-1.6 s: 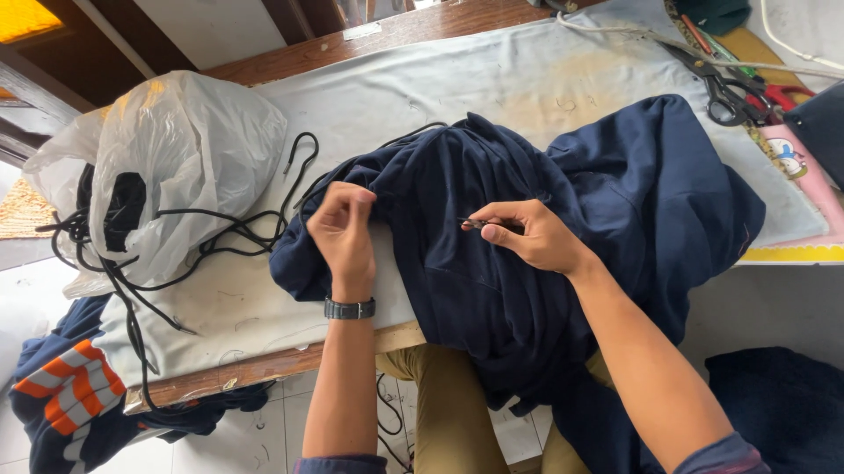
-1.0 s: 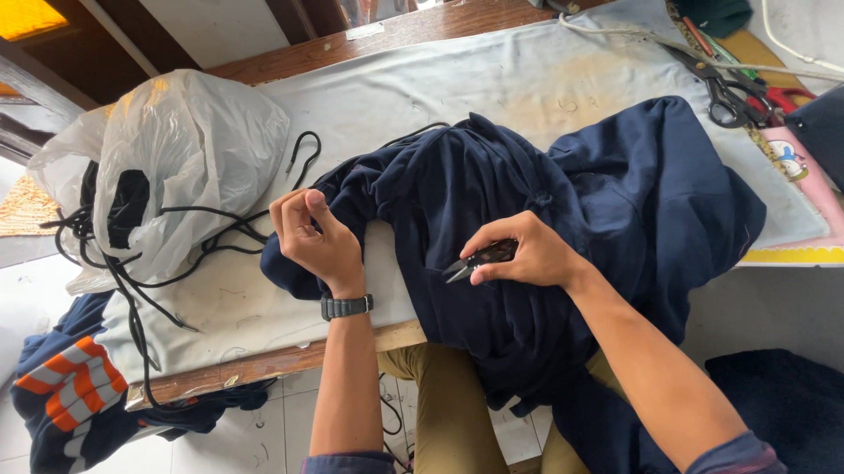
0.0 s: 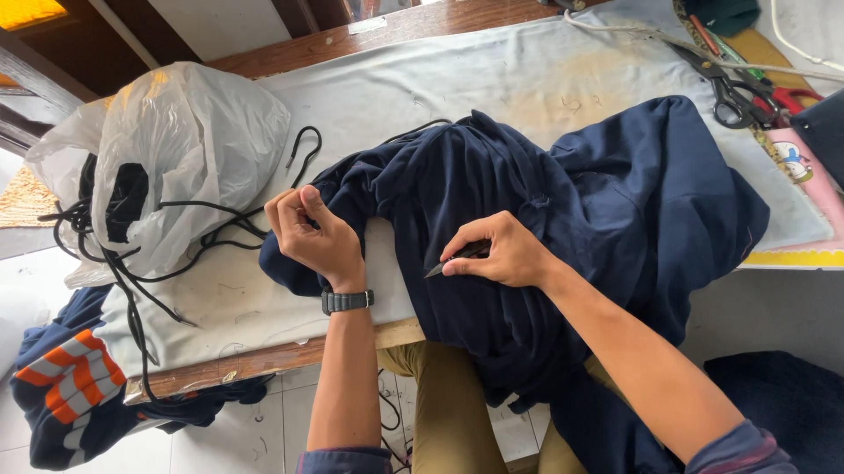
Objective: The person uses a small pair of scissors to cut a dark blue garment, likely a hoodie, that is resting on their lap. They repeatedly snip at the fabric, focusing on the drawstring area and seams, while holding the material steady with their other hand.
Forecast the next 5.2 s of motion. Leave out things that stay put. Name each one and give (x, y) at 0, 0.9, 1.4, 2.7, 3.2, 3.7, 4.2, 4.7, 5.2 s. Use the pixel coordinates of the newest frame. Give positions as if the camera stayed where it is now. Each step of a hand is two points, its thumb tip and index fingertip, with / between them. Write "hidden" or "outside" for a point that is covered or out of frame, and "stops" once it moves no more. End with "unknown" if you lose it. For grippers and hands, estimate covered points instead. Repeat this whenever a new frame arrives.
small black thread snips: (460, 255) (491, 212) (486, 229) (467, 258) (476, 247) (480, 234) (479, 235) (480, 235) (486, 234)
left hand: (299, 185)/(316, 203) (469, 280)/(452, 256) (428, 254)/(428, 267) (421, 260)/(422, 274) (418, 260)/(420, 275) (322, 291)/(294, 290) (413, 246)/(414, 261) (371, 255)/(382, 266) (330, 295)/(349, 309)
right hand: (442, 272)/(439, 258) (479, 212)/(477, 209) (470, 235)/(470, 226) (452, 273)/(451, 257) (459, 255)/(458, 247) (462, 243)/(462, 233) (460, 242)/(461, 232) (460, 243)/(462, 231) (470, 244)/(468, 232)

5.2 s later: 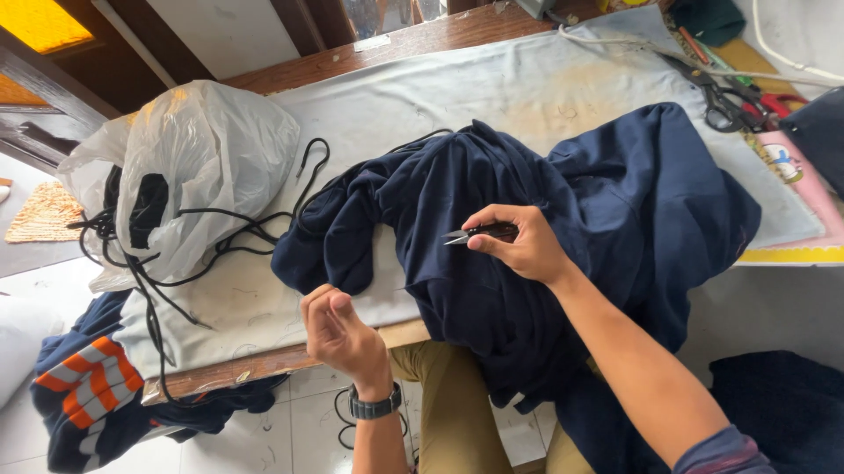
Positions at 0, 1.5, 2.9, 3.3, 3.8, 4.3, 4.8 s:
small black thread snips: (483, 233) (491, 261) (482, 276) (480, 275) (432, 289) (421, 288) (421, 289)
left hand: (335, 292)/(353, 306) (232, 362)/(199, 358) (437, 280)/(416, 254) (401, 272)/(404, 280) (378, 274)/(388, 288) stops
right hand: (467, 243)/(466, 232) (473, 271)/(482, 254) (459, 279)/(465, 265) (461, 281)/(465, 267) (419, 294)/(423, 277) (406, 290)/(409, 281) (407, 290)/(410, 284)

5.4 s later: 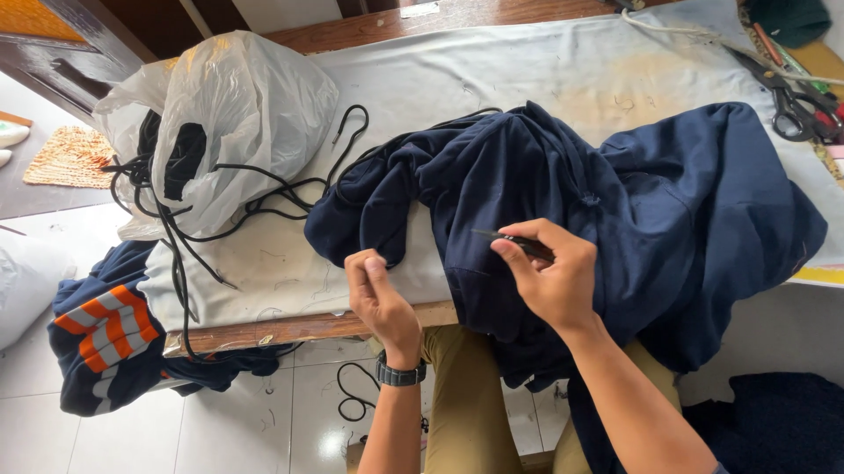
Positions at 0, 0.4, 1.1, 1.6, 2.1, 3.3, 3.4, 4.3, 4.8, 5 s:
small black thread snips: (516, 242) (523, 236) (525, 237) (525, 237) (523, 239) (520, 243) (520, 243) (520, 245) (520, 250) (484, 280)
left hand: (368, 258)/(389, 270) (367, 281)/(336, 275) (425, 284)/(430, 290) (456, 273)/(454, 276) (438, 255)/(445, 262) (446, 264)/(457, 247) (456, 267)/(460, 252) (447, 261)/(455, 265) (429, 260)/(433, 265) (429, 261)/(435, 267)
right hand: (493, 239)/(500, 236) (504, 238)/(514, 228) (504, 240)/(515, 227) (507, 233)/(515, 229) (502, 235)/(512, 230) (500, 239)/(510, 234) (501, 239)/(509, 235) (501, 240)/(511, 235) (498, 253)/(508, 242) (472, 280)/(477, 268)

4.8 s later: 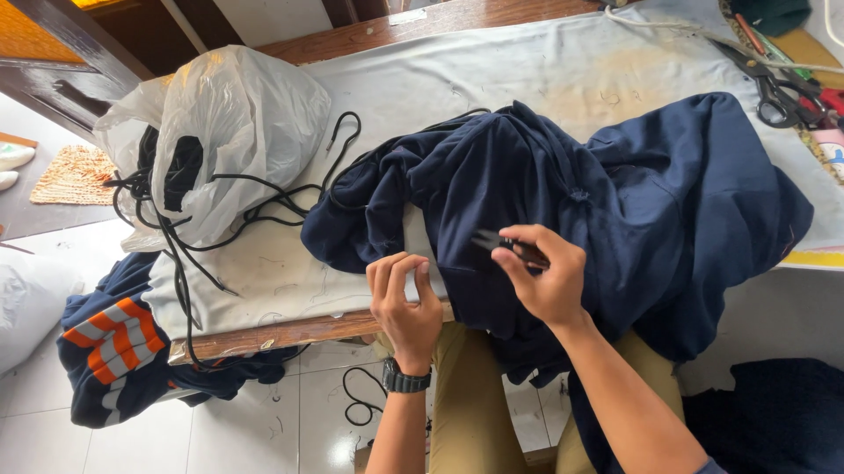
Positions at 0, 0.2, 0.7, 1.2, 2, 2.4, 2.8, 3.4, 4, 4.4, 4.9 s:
small black thread snips: (510, 246) (476, 277) (464, 282) (461, 277) (553, 220) (576, 213) (587, 219) (565, 220) stops
navy blue hoodie: (564, 224) (567, 225) (566, 224) (565, 225) (565, 222) (569, 227) (563, 230) (557, 232) (560, 235) (584, 231) (569, 231)
left hand: (423, 259)/(427, 263) (423, 260)/(429, 266) (418, 263)/(425, 267) (405, 265)/(413, 267) (457, 262)/(454, 268) (393, 258)/(401, 266) (278, 262)/(283, 249) (515, 257)/(508, 211) (338, 164)/(333, 155) (370, 179)/(358, 148) (398, 240)/(399, 199)
right hand: (489, 249)/(499, 239) (464, 276)/(469, 265) (453, 284)/(456, 271) (448, 274)/(453, 266) (540, 213)/(543, 212) (580, 212)/(566, 212) (577, 215)/(563, 214) (557, 216)/(549, 210) (557, 213)/(549, 210) (549, 214)/(544, 211) (553, 220)/(547, 219)

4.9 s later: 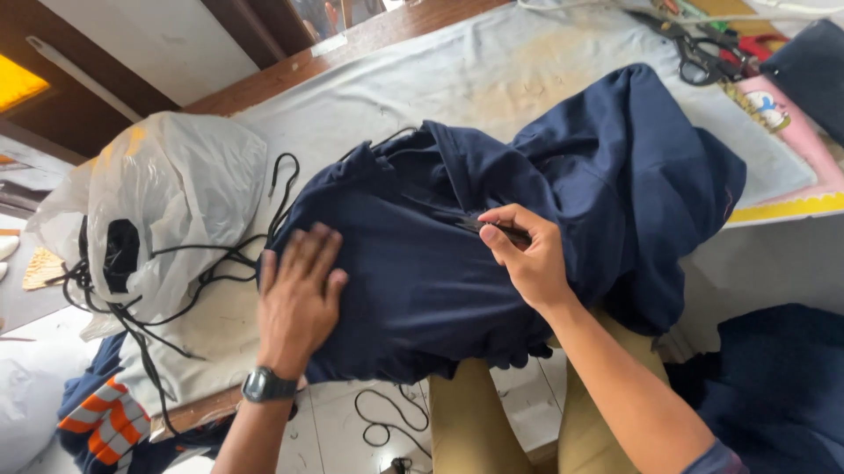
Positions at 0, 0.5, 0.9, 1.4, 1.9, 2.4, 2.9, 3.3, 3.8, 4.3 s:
small black thread snips: (494, 229) (493, 225) (494, 226) (487, 230) (329, 249) (336, 238) (353, 225) (354, 224) (420, 278) (530, 185)
navy blue hoodie: (509, 230) (509, 227) (508, 225) (507, 226) (490, 226) (483, 221) (488, 223) (488, 223) (492, 228) (499, 227)
left hand: (343, 274)/(337, 232) (345, 249)/(321, 241) (300, 241)/(308, 249) (281, 241)/(290, 252) (267, 251)/(277, 255) (263, 253)/(276, 258) (201, 302)/(225, 289) (286, 241)/(265, 230) (299, 238)/(294, 243) (294, 243)/(291, 243)
right hand: (483, 226)/(479, 226) (482, 222)/(479, 222) (483, 222)/(479, 221) (471, 226)/(473, 221) (315, 252)/(319, 241) (318, 242)/(327, 236) (334, 228)/(348, 219) (335, 226)/(350, 220) (411, 284)/(410, 272) (537, 185)/(525, 183)

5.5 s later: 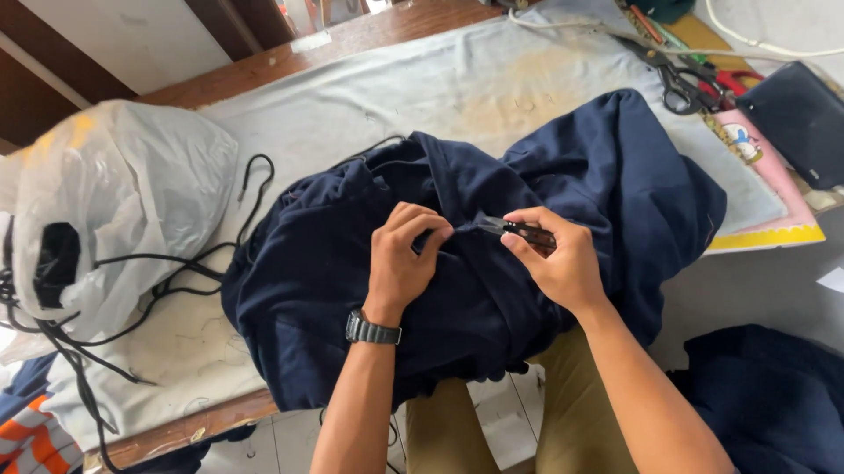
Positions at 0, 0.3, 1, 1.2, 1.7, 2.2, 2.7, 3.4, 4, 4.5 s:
small black thread snips: (518, 230) (517, 231) (482, 243) (482, 243) (489, 242) (495, 240) (488, 244) stops
right hand: (503, 235)/(505, 222) (503, 234)/(506, 224) (470, 240)/(475, 231) (470, 240)/(475, 233) (476, 239)/(485, 235) (486, 234)/(491, 233) (474, 240)/(482, 236) (475, 237)/(482, 239) (468, 240)/(475, 231) (468, 241)/(474, 238)

